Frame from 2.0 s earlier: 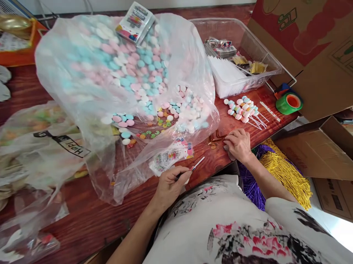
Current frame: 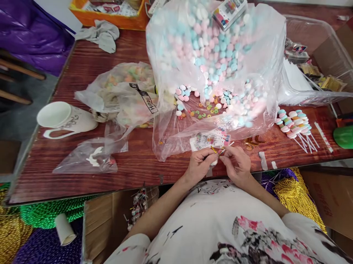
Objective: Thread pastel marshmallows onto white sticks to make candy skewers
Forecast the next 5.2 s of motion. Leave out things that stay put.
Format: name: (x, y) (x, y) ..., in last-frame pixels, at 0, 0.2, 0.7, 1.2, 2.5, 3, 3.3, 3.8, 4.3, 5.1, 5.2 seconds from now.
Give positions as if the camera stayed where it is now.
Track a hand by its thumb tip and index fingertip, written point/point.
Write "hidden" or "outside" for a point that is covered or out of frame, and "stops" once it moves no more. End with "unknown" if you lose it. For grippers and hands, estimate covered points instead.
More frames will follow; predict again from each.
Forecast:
wrapped marshmallow skewer: (215, 158) (221, 155) (223, 154) (216, 173) (219, 152) (208, 158) (153, 201) hidden hidden hidden hidden
gold twist tie: (218, 150) (222, 152) (225, 151) (224, 162) (221, 137) (181, 181) (161, 203) hidden hidden hidden hidden
left hand: (217, 155)/(217, 162) (222, 155)/(221, 160) (223, 157)/(226, 158) (225, 170)/(222, 172) (212, 150)/(208, 124) (198, 160)/(210, 154) (148, 204)/(155, 198) (213, 143)/(216, 141) (214, 143)/(217, 142) (213, 149)/(215, 147) (213, 150)/(216, 147)
right hand: (223, 158)/(222, 152) (222, 159)/(223, 160) (223, 161)/(223, 157) (230, 170)/(226, 173) (221, 146)/(220, 151) (207, 164)/(212, 163) (210, 172)/(208, 172) (281, 140)/(277, 139) (308, 131)/(304, 133) (308, 147)/(303, 150) (309, 150)/(306, 152)

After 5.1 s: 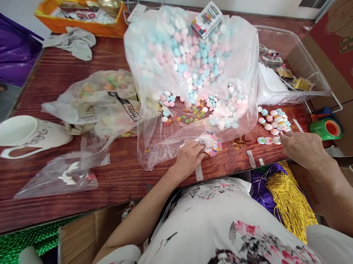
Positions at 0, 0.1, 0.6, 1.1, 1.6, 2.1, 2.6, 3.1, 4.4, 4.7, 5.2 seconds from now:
pastel marshmallow skewer: (272, 140) (273, 141) (249, 155) (231, 149) (246, 140) (208, 141) (223, 135) (232, 148) (225, 156) (221, 153) (215, 159)
clear printed candy wrapper: (205, 144) (206, 145) (203, 147) (204, 144) (206, 143) (205, 143) (206, 147) (205, 143) (210, 151) (211, 152) (210, 160)
left hand: (202, 153)/(204, 151) (201, 154)/(204, 151) (202, 151)/(198, 153) (204, 154)/(201, 157) (204, 153)/(203, 156) (207, 153)/(205, 155) (202, 153)/(203, 155) (201, 151)/(200, 154) (206, 155)/(207, 158) (208, 157)/(209, 152) (214, 162)/(211, 161)
right hand: (288, 142)/(285, 145) (289, 145)/(287, 147) (271, 159)/(266, 159) (249, 153)/(244, 152) (244, 152)/(244, 148) (216, 149)/(213, 149) (229, 149)/(226, 153) (252, 154)/(247, 152) (246, 158)/(236, 157) (240, 157)/(234, 157) (229, 163)/(222, 162)

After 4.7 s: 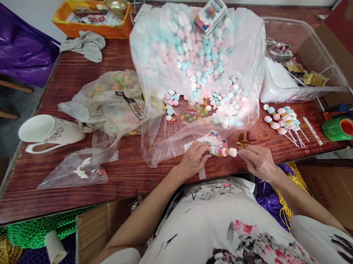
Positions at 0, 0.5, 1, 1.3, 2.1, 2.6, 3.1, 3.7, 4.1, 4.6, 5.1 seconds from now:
pastel marshmallow skewer: (224, 152) (218, 158) (209, 155) (203, 157) (202, 156) (199, 163) (197, 163) (203, 153) (206, 166) (198, 181) (202, 173)
clear printed candy wrapper: (214, 150) (213, 158) (203, 156) (198, 158) (199, 157) (197, 165) (196, 164) (203, 153) (206, 170) (196, 184) (199, 175)
left hand: (211, 155)/(212, 151) (217, 160)/(214, 159) (202, 156)/(202, 155) (203, 157)/(201, 157) (202, 158)/(199, 158) (205, 158)/(208, 154) (202, 156)/(205, 160) (204, 144)/(205, 147) (207, 152)/(205, 160) (214, 169)/(207, 177) (214, 163)/(209, 172)
right hand: (244, 156)/(237, 156) (232, 162)/(225, 161) (225, 157)/(222, 158) (215, 161)/(210, 161) (218, 159)/(214, 161) (214, 150)/(213, 153) (211, 147)/(214, 154) (208, 146)/(206, 150) (207, 148)/(202, 149) (215, 164)/(211, 164) (219, 165)/(212, 161)

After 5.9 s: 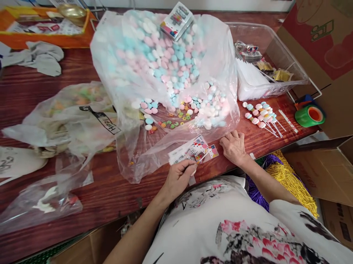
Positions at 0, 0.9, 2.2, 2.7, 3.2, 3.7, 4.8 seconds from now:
pastel marshmallow skewer: (194, 167) (194, 172) (195, 178) (186, 205) (178, 171) (176, 167) hidden
clear printed candy wrapper: (192, 170) (193, 173) (194, 179) (179, 206) (177, 170) (178, 171) hidden
gold twist tie: hidden (222, 142) (197, 171) (202, 204) hidden hidden hidden
left hand: (196, 166)/(198, 170) (199, 166)/(201, 171) (200, 177)/(198, 185) (200, 210)/(197, 208) (181, 178)/(176, 174) (157, 161)/(146, 133) (157, 207)/(166, 197)
right hand: (223, 142)/(222, 145) (227, 148)/(226, 151) (202, 177)/(205, 178) (205, 201)/(201, 199) (191, 174)/(195, 177) (176, 165)/(178, 169) (242, 133)/(239, 132)

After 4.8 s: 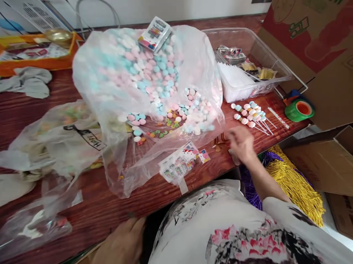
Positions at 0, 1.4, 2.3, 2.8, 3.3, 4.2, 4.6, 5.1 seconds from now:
pastel marshmallow skewer: hidden (247, 138) (203, 163) (196, 166) (194, 169) (190, 168) (191, 174) (186, 184)
clear printed candy wrapper: hidden (183, 158) (187, 167) (189, 169) (187, 171) (180, 171) (187, 181) (170, 204)
left hand: (149, 222)/(159, 210) (185, 165)/(183, 171) (186, 170)/(188, 167) (194, 172)/(193, 165) (191, 171)/(192, 163) (186, 169)/(186, 168) (197, 188)/(190, 183) (204, 200)/(200, 185)
right hand: (230, 137)/(227, 136) (265, 136)/(266, 141) (219, 154)/(219, 157) (214, 161)/(213, 165) (214, 165)/(209, 167) (207, 167)/(206, 169) (202, 166)/(201, 169) (195, 182)/(194, 181)

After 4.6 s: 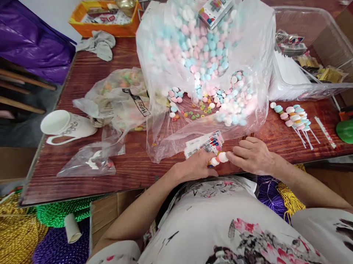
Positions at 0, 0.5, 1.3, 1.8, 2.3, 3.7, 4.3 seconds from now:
pastel marshmallow skewer: (216, 160) (212, 167) (209, 161) (207, 165) (207, 164) (208, 166) (203, 185)
clear printed candy wrapper: (210, 164) (194, 180) (204, 160) (206, 166) (206, 164) (209, 172) (201, 190)
left hand: (218, 174)/(213, 167) (228, 188)/(223, 173) (202, 160)/(202, 160) (205, 160)/(206, 160) (218, 169)/(215, 165) (207, 154)/(209, 162) (212, 176)/(209, 182)
right hand: (233, 156)/(229, 159) (221, 168)/(219, 167) (225, 159)/(222, 163) (213, 161)/(212, 164) (217, 160)/(213, 163) (208, 148)/(205, 149) unknown

